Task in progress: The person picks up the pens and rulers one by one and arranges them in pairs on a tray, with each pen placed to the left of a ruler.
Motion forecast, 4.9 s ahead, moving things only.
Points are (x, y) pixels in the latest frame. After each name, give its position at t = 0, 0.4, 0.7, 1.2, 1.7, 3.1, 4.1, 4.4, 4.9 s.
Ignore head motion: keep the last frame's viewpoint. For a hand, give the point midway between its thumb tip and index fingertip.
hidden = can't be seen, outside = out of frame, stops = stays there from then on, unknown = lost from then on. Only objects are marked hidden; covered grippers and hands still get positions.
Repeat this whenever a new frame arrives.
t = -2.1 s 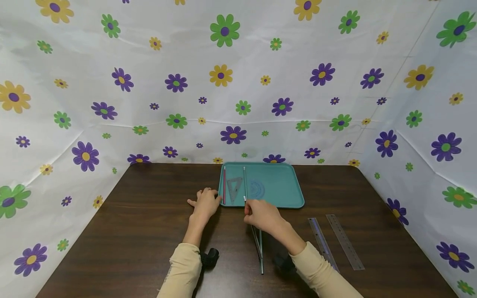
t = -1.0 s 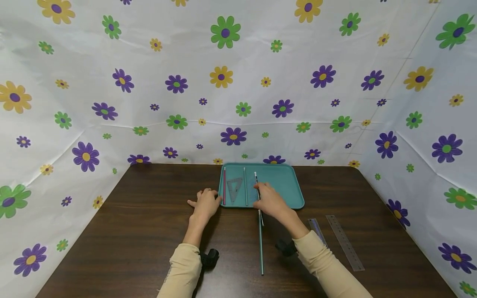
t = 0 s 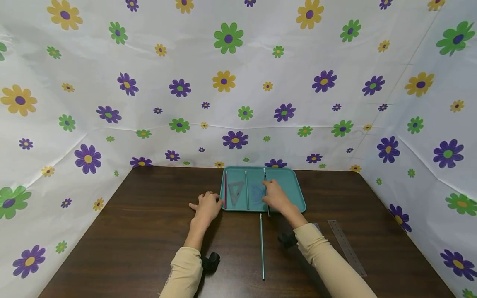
narrow bluish transparent ruler: (325, 244) (325, 244) (325, 244) (325, 244) (325, 244) (325, 244) (325, 244) (325, 244) (334, 255)
right hand: (267, 190) (269, 188) (270, 187) (269, 190) (268, 191) (282, 203) (310, 219) (316, 226) (319, 232)

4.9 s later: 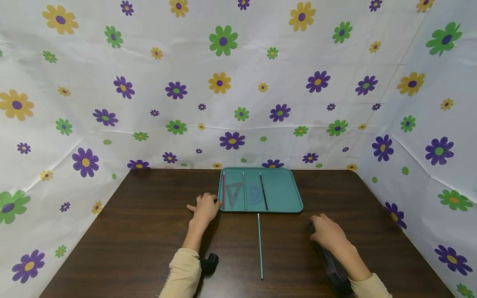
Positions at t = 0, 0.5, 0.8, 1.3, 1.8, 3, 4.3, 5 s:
narrow bluish transparent ruler: (323, 250) (324, 251) (324, 252) (322, 250) (321, 248) (301, 227) (289, 210) (278, 200)
right hand: (316, 231) (314, 227) (314, 228) (311, 228) (308, 224) (291, 202) (280, 188) (276, 186)

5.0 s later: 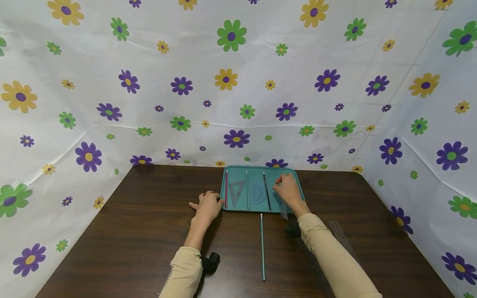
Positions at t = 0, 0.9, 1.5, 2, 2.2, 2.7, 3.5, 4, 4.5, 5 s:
narrow bluish transparent ruler: (282, 200) (275, 194) stops
right hand: (280, 187) (276, 194) (277, 189) (277, 192) (278, 194) (275, 201) (267, 213) (263, 224) (262, 231) (263, 231)

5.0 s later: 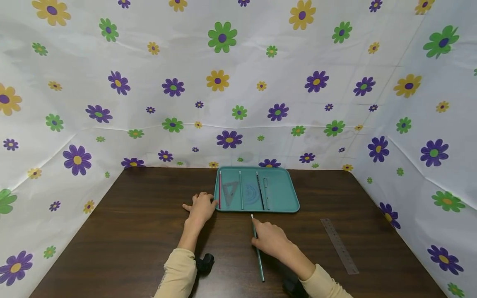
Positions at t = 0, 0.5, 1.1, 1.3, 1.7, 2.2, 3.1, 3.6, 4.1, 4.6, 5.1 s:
green pencil: (258, 248) (259, 245) (264, 240) (264, 236) (269, 227) (271, 220) (275, 204) (276, 197) (276, 195) stops
right hand: (256, 231) (257, 227) (259, 223) (261, 221) (267, 213) (269, 209) (277, 199) (280, 194) (278, 194) stops

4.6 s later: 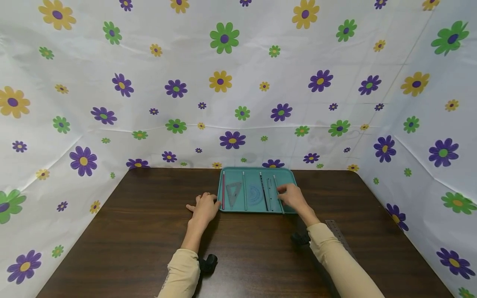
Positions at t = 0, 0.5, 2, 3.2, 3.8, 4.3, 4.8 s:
wide clear plastic ruler: (341, 240) (341, 240) (341, 240) (341, 240) (341, 240) (347, 250) (346, 250)
right hand: (282, 193) (279, 193) (285, 198) (311, 212) (330, 220) (338, 228) (337, 226)

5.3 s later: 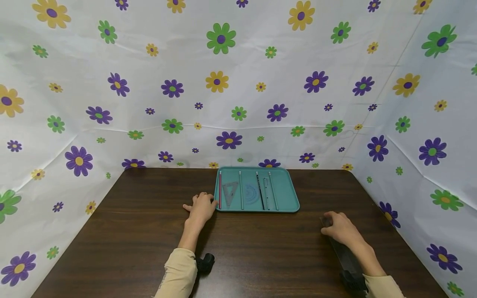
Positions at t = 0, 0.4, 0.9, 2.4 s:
wide clear plastic ruler: (337, 246) (333, 244) (322, 236) hidden
right hand: (328, 223) (323, 223) (313, 218) unknown

